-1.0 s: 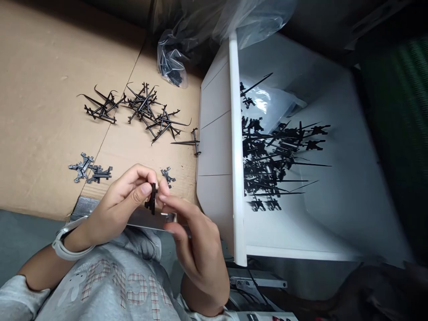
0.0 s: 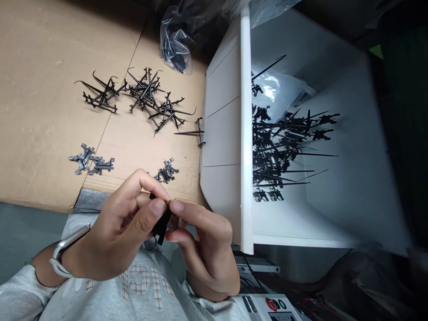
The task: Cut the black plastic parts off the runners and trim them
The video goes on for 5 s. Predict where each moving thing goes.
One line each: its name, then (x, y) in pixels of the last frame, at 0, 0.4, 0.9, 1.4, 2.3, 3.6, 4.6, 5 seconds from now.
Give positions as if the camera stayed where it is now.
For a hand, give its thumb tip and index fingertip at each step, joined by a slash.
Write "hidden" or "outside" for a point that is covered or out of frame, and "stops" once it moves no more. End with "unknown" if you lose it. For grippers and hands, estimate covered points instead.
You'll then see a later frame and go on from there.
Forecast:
small black plastic part: (161, 222) (165, 228) (164, 228) (162, 225) (167, 228) stops
utility knife: (173, 224) (176, 229) (175, 229) (173, 226) (176, 229) stops
left hand: (170, 192)/(165, 208) (177, 195)/(166, 214) (176, 194)/(165, 213) (172, 192)/(164, 211) (172, 198)/(167, 214) (170, 201)/(167, 216) (172, 201)/(166, 217) (174, 200)/(165, 215)
right hand: (160, 235)/(177, 199) (165, 239)/(178, 206) (164, 237)/(170, 210) (157, 232)/(169, 211) (159, 233)/(175, 212) (165, 239)/(187, 214) (162, 246)/(188, 217) (158, 246)/(187, 218)

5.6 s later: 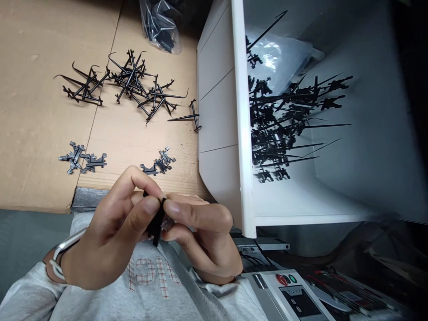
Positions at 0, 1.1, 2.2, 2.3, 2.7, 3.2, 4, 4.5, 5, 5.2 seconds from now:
small black plastic part: (156, 222) (157, 208) (153, 224) (154, 226) (154, 230) (154, 239) (155, 242) (156, 242) (156, 238) (158, 238)
utility knife: (167, 223) (191, 188) (166, 222) (167, 223) (167, 226) (167, 233) (166, 240) (169, 243) (169, 239) (172, 241)
left hand: (162, 189)/(160, 207) (158, 180)/(156, 196) (154, 193)/(155, 207) (154, 194)/(155, 208) (156, 195)/(153, 211) (151, 205)/(155, 224) (159, 207)/(150, 225) (147, 208)/(153, 225) (150, 204)/(150, 223) (156, 204)/(155, 221)
right hand: (157, 243)/(174, 210) (163, 199)/(164, 185) (154, 236)/(158, 193) (157, 236)/(157, 194) (151, 246)/(152, 203) (140, 245)/(141, 208) (159, 250)/(171, 225) unknown

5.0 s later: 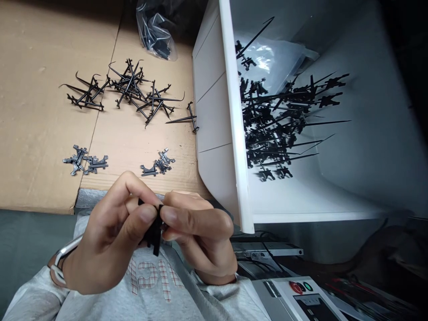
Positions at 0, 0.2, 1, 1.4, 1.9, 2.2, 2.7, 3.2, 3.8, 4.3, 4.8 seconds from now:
small black plastic part: (154, 231) (155, 230) (153, 226) (157, 228) (158, 227) (157, 222) (164, 215) (185, 214) (168, 232) (156, 245) (149, 237)
utility knife: (164, 228) (166, 229) (167, 225) (170, 227) (173, 226) (176, 222) (211, 202) (202, 217) (186, 240) (170, 256) (171, 249)
left hand: (147, 199)/(148, 217) (153, 198)/(153, 215) (139, 194)/(149, 210) (143, 192)/(155, 208) (160, 193)/(148, 210) (166, 187)/(153, 207) (173, 182)/(167, 199) (199, 178)/(181, 197) (176, 192)/(170, 218) (161, 206)/(151, 223) (159, 194)/(151, 215)
right hand: (156, 230)/(158, 208) (156, 247)/(168, 213) unknown

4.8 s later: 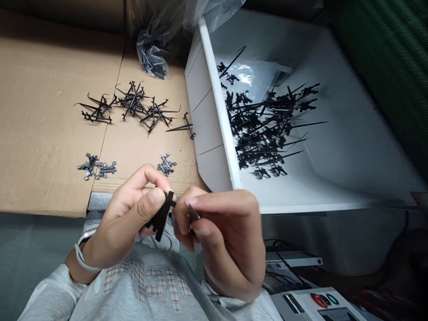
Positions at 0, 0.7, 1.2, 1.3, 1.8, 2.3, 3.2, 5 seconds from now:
small black plastic part: (163, 216) (166, 214) (172, 213) (172, 213) (172, 210) (171, 207) (172, 204) (169, 198)
left hand: (169, 180)/(162, 202) (162, 183)/(175, 202) (178, 181)/(178, 200) (178, 179)/(177, 199) (178, 177)/(175, 197) (177, 176)/(174, 195) (176, 172)/(175, 192) (172, 170)/(171, 189)

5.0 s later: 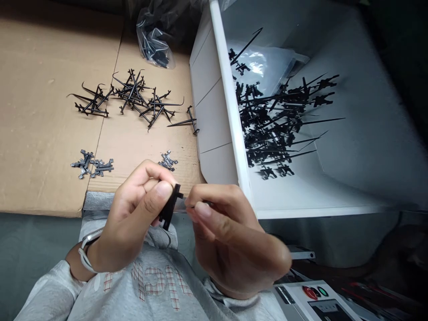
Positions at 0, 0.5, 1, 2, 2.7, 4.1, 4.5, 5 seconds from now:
small black plastic part: (169, 206) (176, 214) (173, 224) (173, 220) (179, 222) hidden (184, 200) (182, 203)
utility knife: hidden hidden (183, 223) (179, 216) (182, 220) (193, 234) (193, 238) (190, 239)
left hand: (173, 174)/(171, 194) (169, 181)/(173, 198) (165, 186)/(167, 211) (164, 191)/(169, 211) (174, 195)/(175, 213) unknown

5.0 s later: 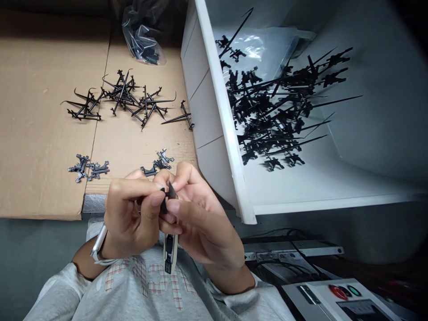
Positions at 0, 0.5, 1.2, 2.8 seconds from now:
small black plastic part: (164, 201) (163, 200) (172, 215) (173, 224)
left hand: (168, 192)/(165, 194) (168, 189)/(168, 195) (214, 217)/(180, 199) (162, 209)/(166, 215)
right hand: (159, 197)/(179, 190) (168, 199)/(179, 195) (179, 214)/(175, 235) (177, 218)/(173, 247)

